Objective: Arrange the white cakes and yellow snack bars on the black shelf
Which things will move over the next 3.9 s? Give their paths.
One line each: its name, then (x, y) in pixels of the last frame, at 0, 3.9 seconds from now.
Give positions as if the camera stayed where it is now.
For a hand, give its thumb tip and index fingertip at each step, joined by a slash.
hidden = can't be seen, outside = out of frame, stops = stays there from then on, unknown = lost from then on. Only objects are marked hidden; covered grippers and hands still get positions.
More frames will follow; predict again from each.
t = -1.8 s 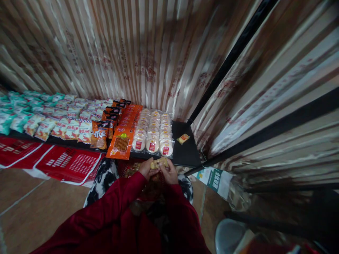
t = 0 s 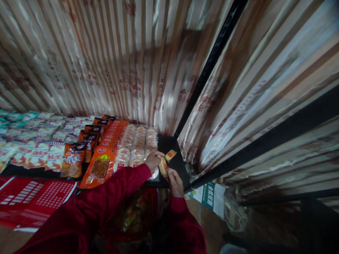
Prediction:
small yellow snack bar: (163, 167) (160, 134)
left hand: (160, 162)/(165, 156) (162, 141)/(162, 142)
right hand: (168, 170)/(166, 170) (164, 138)/(164, 137)

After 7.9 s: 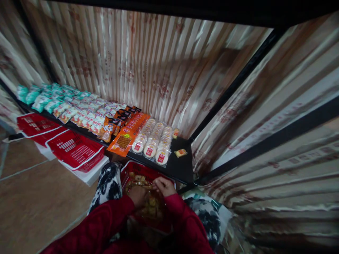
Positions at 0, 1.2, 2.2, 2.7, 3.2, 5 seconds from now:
row of wrapped white cakes: (165, 145) (166, 139) (165, 139) (165, 139) (165, 138) (165, 134)
left hand: (147, 190)/(146, 194) (167, 162)/(168, 155) (166, 160)/(168, 152) (167, 160)/(168, 151) (166, 158)/(168, 151) (165, 157)/(168, 150)
right hand: (155, 179)/(152, 184) (172, 143)/(170, 141) (172, 138)/(172, 138) (170, 138)/(170, 137) (172, 133)/(174, 133) unknown

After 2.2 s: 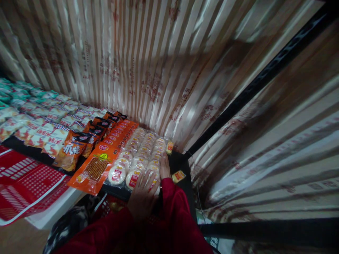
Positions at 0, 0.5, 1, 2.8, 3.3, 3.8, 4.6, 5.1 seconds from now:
right hand: (165, 156)/(165, 153) (162, 155)/(163, 152) (165, 149)/(167, 146) unknown

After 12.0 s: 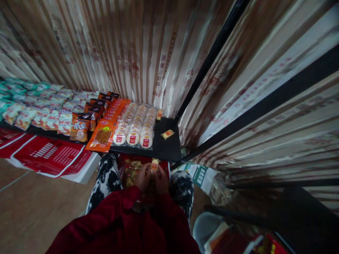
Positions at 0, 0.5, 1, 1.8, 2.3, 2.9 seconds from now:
small yellow snack bar: (155, 165) (157, 163) (158, 162) (160, 161) (165, 144) (168, 127)
left hand: (149, 171)/(152, 165) (151, 168)/(154, 161) (152, 162)/(157, 160) (156, 156)/(163, 157) (162, 144)/(165, 137) (166, 131)/(165, 128)
right hand: (155, 171)/(156, 165) (155, 168)/(164, 160) (154, 164)/(166, 156) (158, 161)/(159, 157) (164, 146)/(164, 146) (169, 129)/(168, 129)

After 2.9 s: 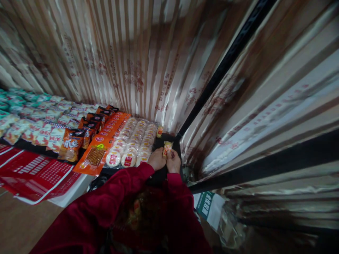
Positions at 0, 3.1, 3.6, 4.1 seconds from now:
small yellow snack bar: (167, 149) (167, 132) stops
left hand: (165, 154)/(165, 150) (165, 137)/(166, 140) (167, 143)/(168, 144) unknown
right hand: (168, 151)/(168, 150) (168, 135)/(168, 134) (173, 141)/(172, 138) (172, 153)/(173, 149)

